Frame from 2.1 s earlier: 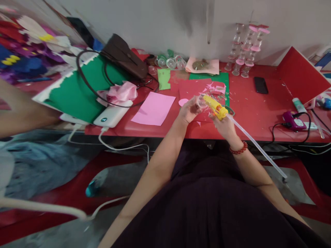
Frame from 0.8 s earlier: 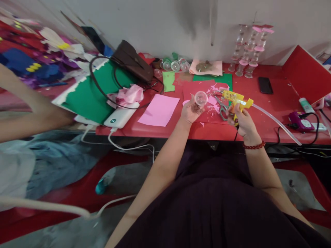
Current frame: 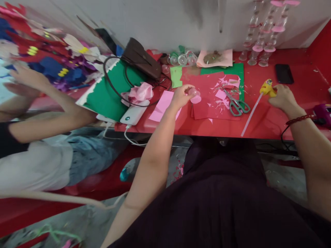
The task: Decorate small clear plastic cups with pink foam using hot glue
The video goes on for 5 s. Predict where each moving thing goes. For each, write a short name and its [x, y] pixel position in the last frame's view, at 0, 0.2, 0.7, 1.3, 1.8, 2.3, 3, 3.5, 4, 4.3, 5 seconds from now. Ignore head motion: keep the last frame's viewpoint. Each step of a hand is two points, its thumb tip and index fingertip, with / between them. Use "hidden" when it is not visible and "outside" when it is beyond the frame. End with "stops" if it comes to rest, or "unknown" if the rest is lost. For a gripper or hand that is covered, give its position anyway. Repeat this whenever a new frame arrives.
yellow hot glue gun: [267, 88] [263, 94] [262, 98] stops
small clear plastic cup: [192, 93] [192, 94] [194, 96] [195, 97] [195, 97] [206, 91] [231, 109] [225, 113] [224, 114] [223, 114] [224, 117]
pink foam circle: [196, 99] [196, 99] [196, 99] [197, 99] [197, 100] [209, 90] [234, 108] [230, 115] [230, 116] [229, 115] [228, 120]
left hand: [196, 95]/[195, 90] [195, 97]/[196, 91] [195, 99]/[197, 94] [195, 101]/[198, 95] [196, 100]/[198, 95] [209, 96]/[205, 79] [233, 124]/[223, 96] [226, 118]/[221, 103] [225, 120]/[221, 106] [223, 118]/[219, 106] [222, 123]/[220, 111]
right hand: [268, 100]/[272, 88] [264, 105]/[266, 94] [266, 106]/[264, 96] [259, 115]/[255, 107] [258, 115]/[255, 108] [247, 105]/[247, 101] [233, 114]/[233, 99] [225, 124]/[228, 105] [225, 123]/[228, 111] [225, 122]/[229, 110] [222, 126]/[226, 115]

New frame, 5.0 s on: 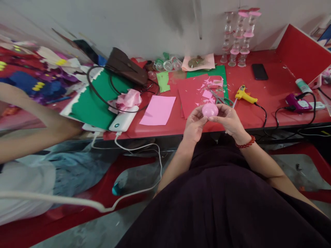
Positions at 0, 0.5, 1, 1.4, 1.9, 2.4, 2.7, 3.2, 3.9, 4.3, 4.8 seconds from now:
small clear plastic cup: [209, 112] [209, 111] [208, 110] [208, 112] [209, 112] [208, 111] [208, 113] [195, 110] [194, 95] [198, 95] [201, 97]
pink foam circle: [210, 110] [209, 111] [209, 109] [208, 111] [209, 110] [208, 110] [209, 112] [195, 109] [195, 94] [199, 95] [201, 96]
left hand: [208, 116]/[206, 107] [208, 116]/[204, 108] [207, 114]/[203, 108] [209, 116]/[204, 109] [207, 115]/[204, 111] [209, 117]/[203, 110] [209, 117]/[205, 109] [195, 114]/[189, 109] [194, 95]/[190, 92] [198, 98]/[195, 92] [201, 101]/[197, 90]
right hand: [208, 118]/[211, 110] [207, 119]/[210, 110] [207, 116]/[210, 108] [208, 119]/[209, 111] [207, 119]/[212, 109] [208, 117]/[213, 111] [208, 118]/[212, 112] [207, 116]/[209, 114] [214, 100]/[213, 101] [213, 92]/[209, 92] [207, 97]/[207, 97]

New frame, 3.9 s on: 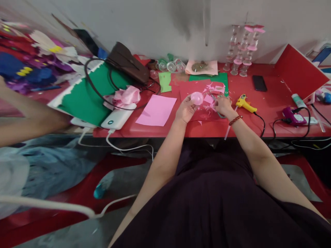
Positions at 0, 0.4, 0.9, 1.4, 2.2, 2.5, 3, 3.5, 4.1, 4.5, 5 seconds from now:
small clear plastic cup: [197, 99] [200, 100] [203, 102] stops
pink foam circle: [197, 99] [201, 100] [203, 101] stops
left hand: [196, 99]/[193, 96] [200, 103]/[197, 96] [203, 107]/[200, 95] [203, 107]/[199, 91] [203, 108]/[201, 92] [203, 108]/[202, 93] [204, 109]/[204, 94] [204, 110]/[204, 94] [204, 110]/[205, 96] [204, 109]/[204, 98] [203, 109]/[203, 99]
right hand: [214, 106]/[213, 107] [214, 98]/[211, 98] [209, 103]/[208, 103] [210, 104]/[211, 104] [210, 105]/[211, 105] stops

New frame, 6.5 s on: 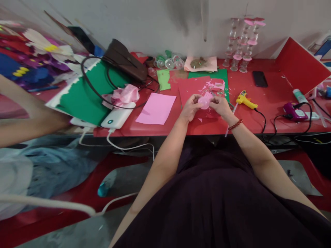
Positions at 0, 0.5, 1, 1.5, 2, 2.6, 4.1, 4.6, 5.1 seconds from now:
right hand: [207, 104]/[210, 104] [207, 104]/[209, 103] [208, 104]/[209, 102] [207, 103]/[210, 96] [208, 101]/[212, 94] [208, 102]/[212, 96] [223, 107]/[223, 108] [210, 101]/[213, 101] [203, 103]/[205, 96]

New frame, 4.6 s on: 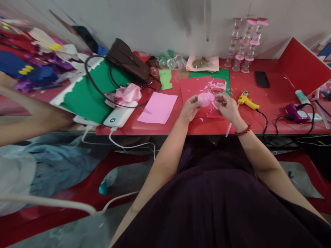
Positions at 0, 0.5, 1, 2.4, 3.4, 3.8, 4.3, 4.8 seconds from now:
small clear plastic cup: [204, 100] [207, 99] [207, 99] [197, 95] [201, 98] stops
pink foam circle: [204, 99] [208, 98] [208, 97] [198, 94] [201, 97] stops
green-handled scissors: hidden hidden hidden [225, 100] [259, 97] [256, 120] [249, 113] [249, 113]
left hand: [203, 101]/[201, 98] [204, 102]/[203, 95] [206, 105]/[203, 93] [194, 94]/[192, 94] [200, 98]/[196, 95] stops
right hand: [212, 101]/[214, 100] [205, 103]/[207, 96] [203, 104]/[206, 97] [225, 108]/[224, 101] [253, 102]/[252, 98] [253, 126]/[250, 120] [247, 116]/[246, 112] [251, 104]/[252, 106]

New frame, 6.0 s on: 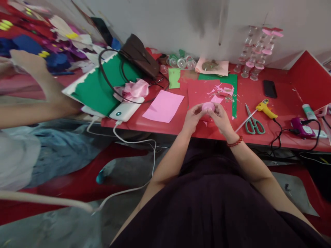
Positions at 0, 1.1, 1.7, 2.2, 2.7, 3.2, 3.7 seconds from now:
small clear plastic cup: [208, 109] [204, 109] [228, 102] [235, 105] [232, 105] [227, 106] [225, 107]
pink foam circle: [208, 107] [204, 108] [228, 101] [235, 104] [232, 105] [227, 105] [225, 107]
red foam sheet: [208, 100] [208, 100] [208, 100] [210, 101] [209, 101] [206, 102] [202, 102]
left hand: [207, 110]/[205, 105] [205, 112]/[203, 105] [188, 104]/[186, 102] [194, 107]/[192, 105] [192, 112]/[191, 107] [193, 109]/[183, 99] [191, 121]/[186, 115]
right hand: [207, 108]/[208, 105] [205, 111]/[205, 104] [230, 100]/[228, 100] [238, 99]/[236, 102] [236, 100]/[234, 102] [229, 101]/[230, 102] [226, 102]/[226, 105]

